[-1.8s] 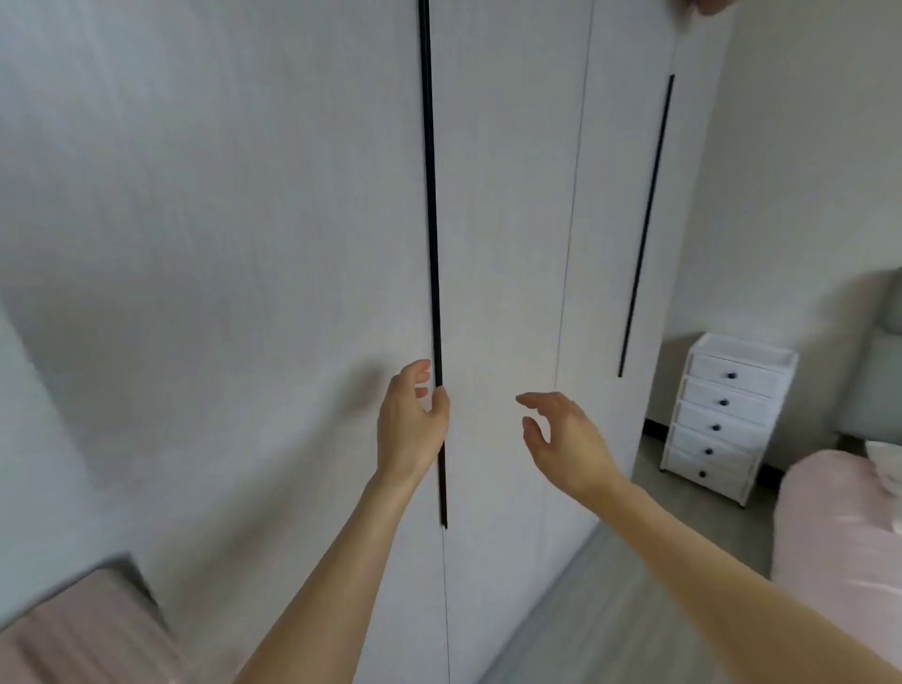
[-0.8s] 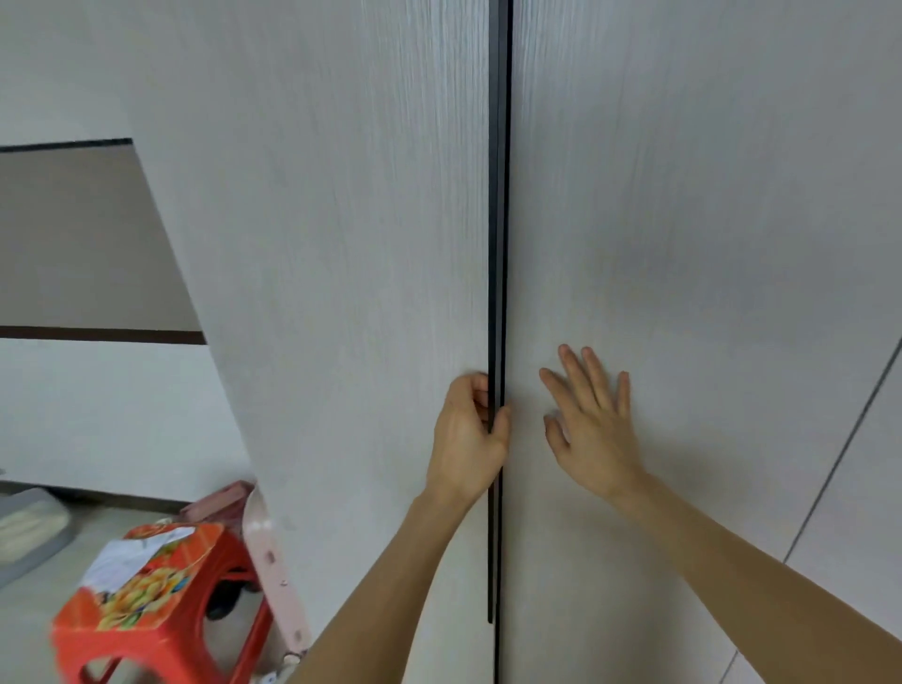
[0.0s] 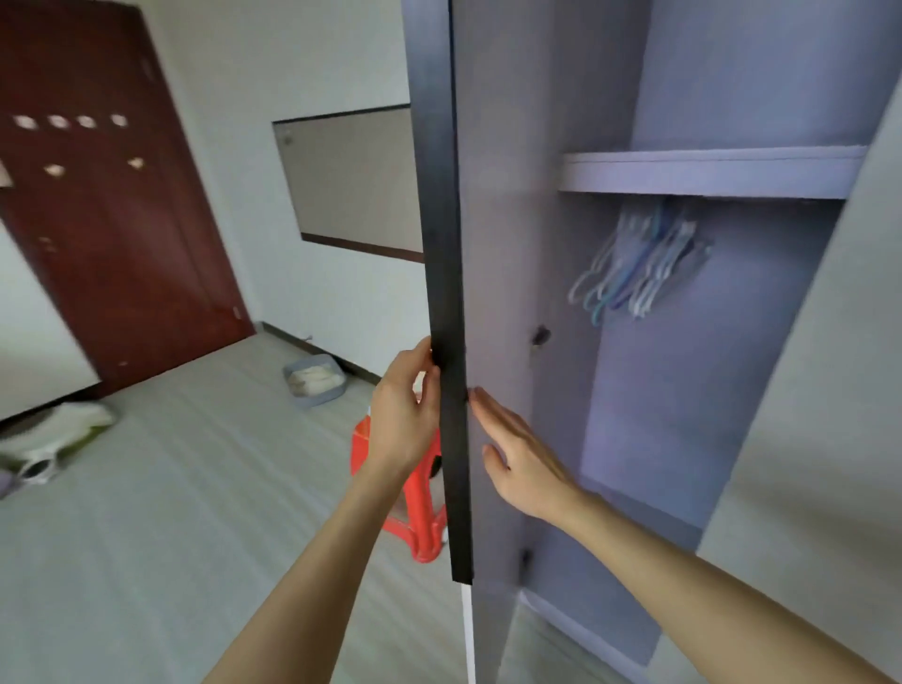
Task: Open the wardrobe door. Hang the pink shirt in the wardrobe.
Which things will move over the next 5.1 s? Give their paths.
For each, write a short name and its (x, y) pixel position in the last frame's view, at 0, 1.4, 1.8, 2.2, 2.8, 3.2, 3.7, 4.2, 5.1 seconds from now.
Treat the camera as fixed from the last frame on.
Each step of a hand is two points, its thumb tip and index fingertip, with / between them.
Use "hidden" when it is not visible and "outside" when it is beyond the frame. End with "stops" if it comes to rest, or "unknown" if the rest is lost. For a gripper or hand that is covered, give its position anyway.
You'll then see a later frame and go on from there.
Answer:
wardrobe door with long black handle: (486, 338) (546, 201) stops
plain wardrobe door: (817, 479) outside outside outside hidden hidden outside hidden hidden
left hand: (431, 366)/(440, 337) outside/(840, 197) (901, 253)/(882, 206) outside unknown
right hand: (483, 441)/(469, 383) outside outside outside unknown

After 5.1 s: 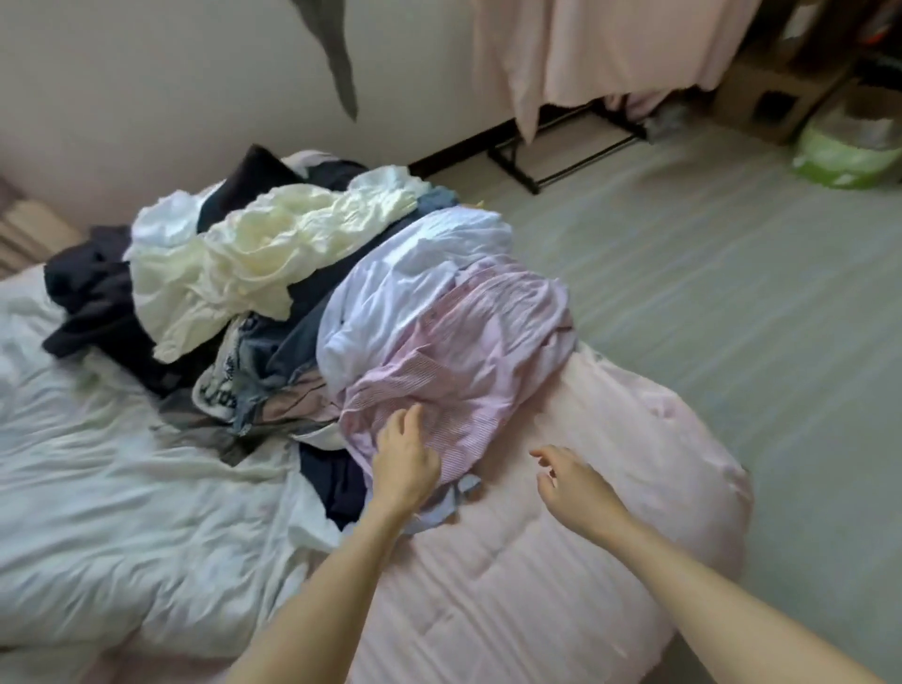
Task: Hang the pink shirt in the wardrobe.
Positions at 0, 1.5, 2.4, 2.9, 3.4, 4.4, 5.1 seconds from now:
pink striped shirt: (458, 367) outside hidden hidden hidden hidden hidden
left hand: (426, 445)/(414, 400) outside unknown
right hand: (541, 470)/(527, 447) outside unknown

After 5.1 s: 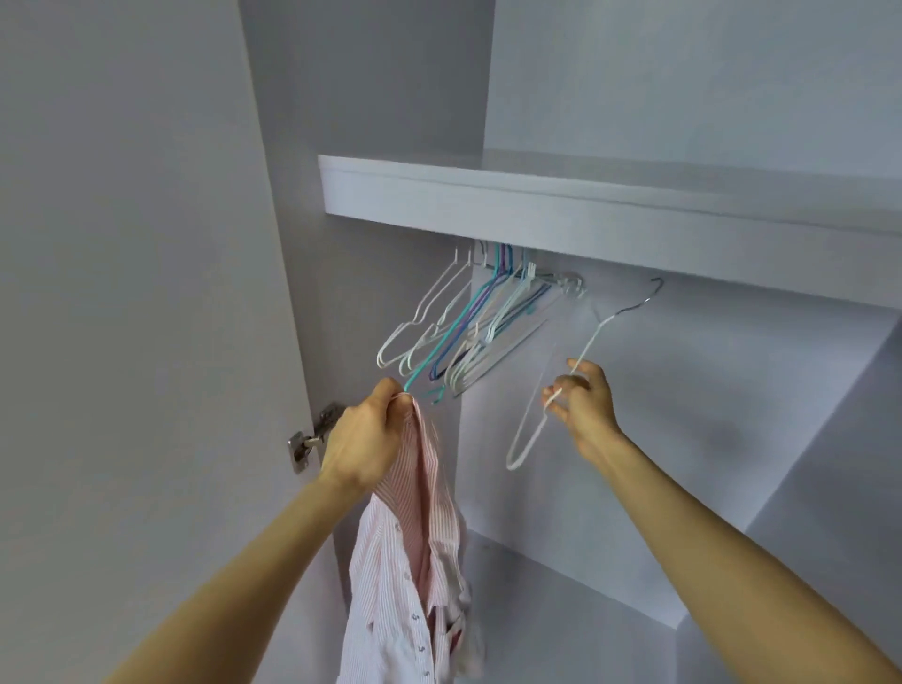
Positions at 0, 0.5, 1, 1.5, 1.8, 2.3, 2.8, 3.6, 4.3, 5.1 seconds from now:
pink striped shirt: (406, 557) outside outside (415, 680) outside outside outside (453, 645) (451, 611) (435, 646)
white wire hanger: (564, 374) (652, 593) (576, 661) (563, 593) (541, 574) (547, 562) (481, 507) (464, 575) (495, 536) (443, 504)
left hand: (404, 388)/(398, 398) (413, 517)/(416, 538) (417, 488)/(417, 489) (419, 484)/(409, 480) (466, 520)/(463, 507) (468, 538)/(442, 536) (393, 483)/(399, 498) (386, 503)/(374, 527) (394, 515)/(413, 503) (371, 500)/(377, 469)
right hand: (562, 385)/(563, 363) (640, 596)/(635, 585) (579, 590)/(598, 658) (562, 522)/(582, 583) (541, 494)/(543, 556) (527, 488)/(537, 467) (484, 580)/(487, 556) (496, 499)/(489, 468) (602, 490)/(595, 463) (533, 510)/(564, 529)

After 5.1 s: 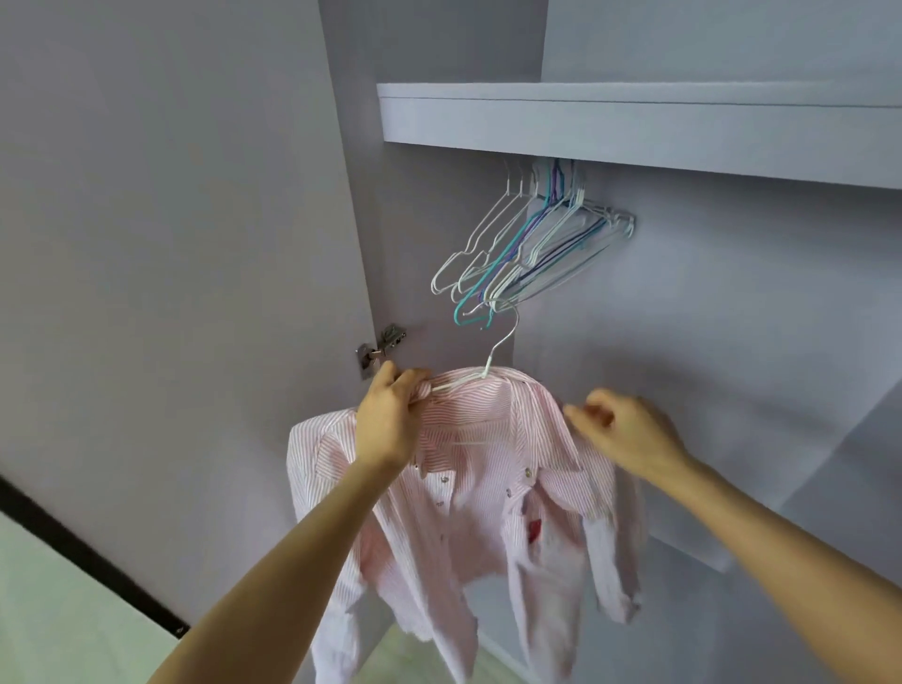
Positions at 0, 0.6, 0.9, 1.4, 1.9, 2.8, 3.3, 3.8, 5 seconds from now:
pink striped shirt: (472, 508) (483, 506) (489, 526) (524, 519) (570, 502) (530, 490) (566, 483) (796, 506) outside
white wire hanger: (483, 402) (504, 422) (510, 424) (543, 433) (590, 404) (560, 366) (579, 378) outside outside
left hand: (422, 393)/(428, 370) (450, 408)/(451, 397) (465, 408)/(456, 393) (490, 364)/(490, 368) (551, 390)/(544, 389) (533, 346)/(527, 353) (550, 363)/(553, 359) (767, 338)/(804, 274) (618, 361)/(628, 300)
right hand: (563, 411)/(592, 429) (560, 403)/(565, 415) (536, 420)/(516, 394) (554, 410)/(555, 425) (614, 404)/(627, 378) (661, 456)/(660, 462) (694, 451)/(710, 464) outside (702, 398)/(686, 384)

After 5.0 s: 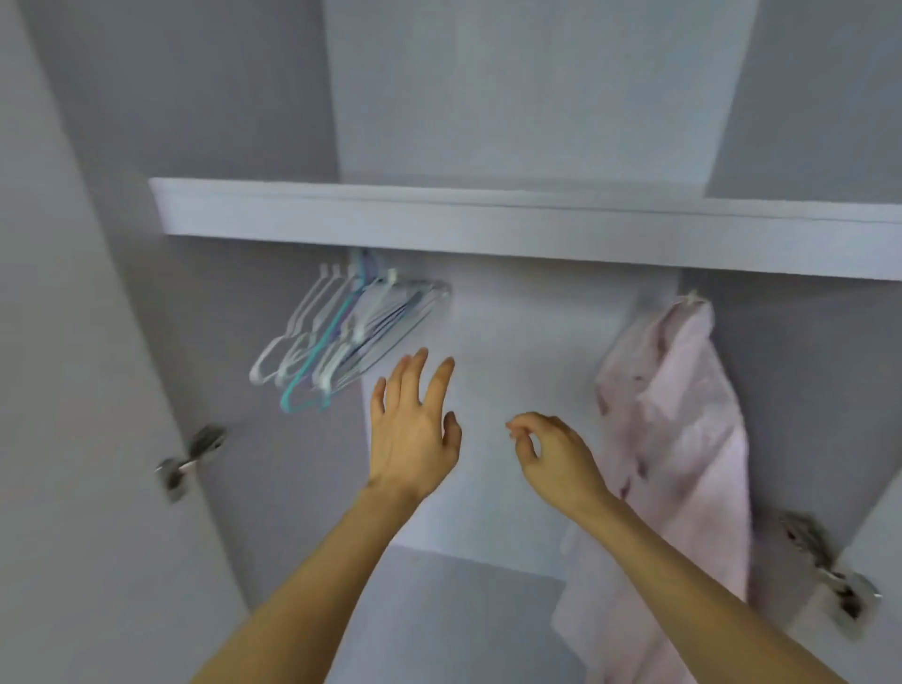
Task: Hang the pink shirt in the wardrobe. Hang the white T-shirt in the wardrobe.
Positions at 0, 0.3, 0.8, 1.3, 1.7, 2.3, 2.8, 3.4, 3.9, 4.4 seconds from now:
left hand: (446, 416)/(444, 360) (208, 612)/(192, 568) unknown
right hand: (520, 433)/(507, 424) (321, 584)/(314, 591) unknown

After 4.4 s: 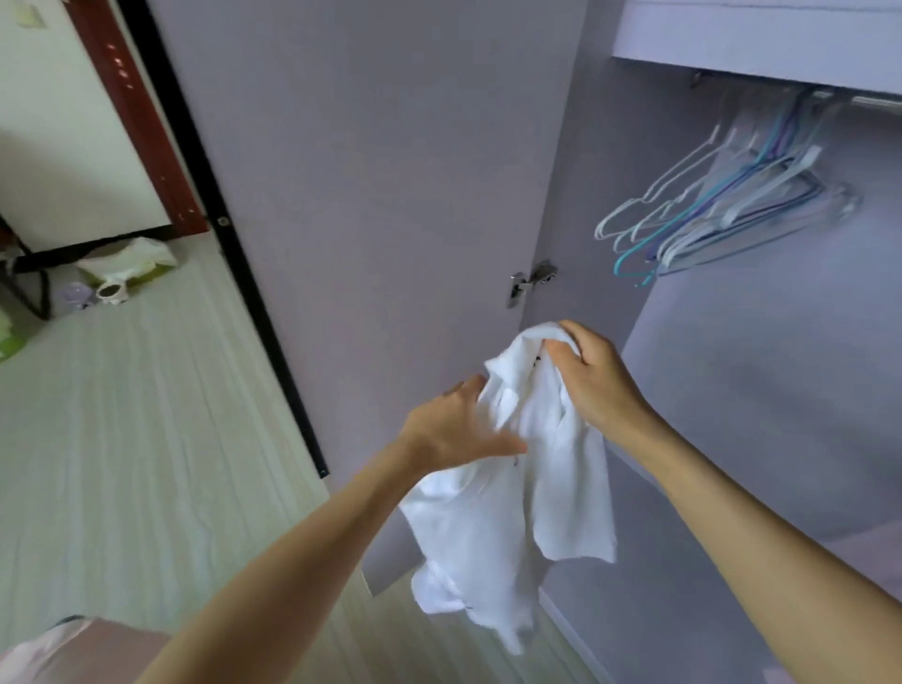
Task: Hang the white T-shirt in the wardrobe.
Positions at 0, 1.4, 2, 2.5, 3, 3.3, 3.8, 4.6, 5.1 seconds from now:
white T-shirt with small black print: (507, 494) (564, 352) (579, 384) (582, 407) (567, 431) (568, 436) (521, 463) (523, 418) (567, 399)
white wire hanger: hidden (743, 217) (803, 223) (798, 328) (765, 464) (730, 469) (712, 324) (608, 365) (660, 339)
left hand: (524, 442)/(485, 409) (595, 255)/(590, 260) (616, 292)/(611, 297) (617, 320)/(625, 317) (601, 339)/(598, 337) (596, 364)/(601, 366) (552, 347)/(558, 362) (527, 283)/(530, 270) (491, 284)/(499, 281)
right hand: (548, 340)/(531, 348) (723, 210)/(709, 224) (782, 254)/(787, 236) (794, 359)/(790, 337) (765, 442)/(770, 461) (783, 421)/(752, 436) (736, 357)/(721, 369) (679, 345)/(651, 360) (714, 294)/(698, 317)

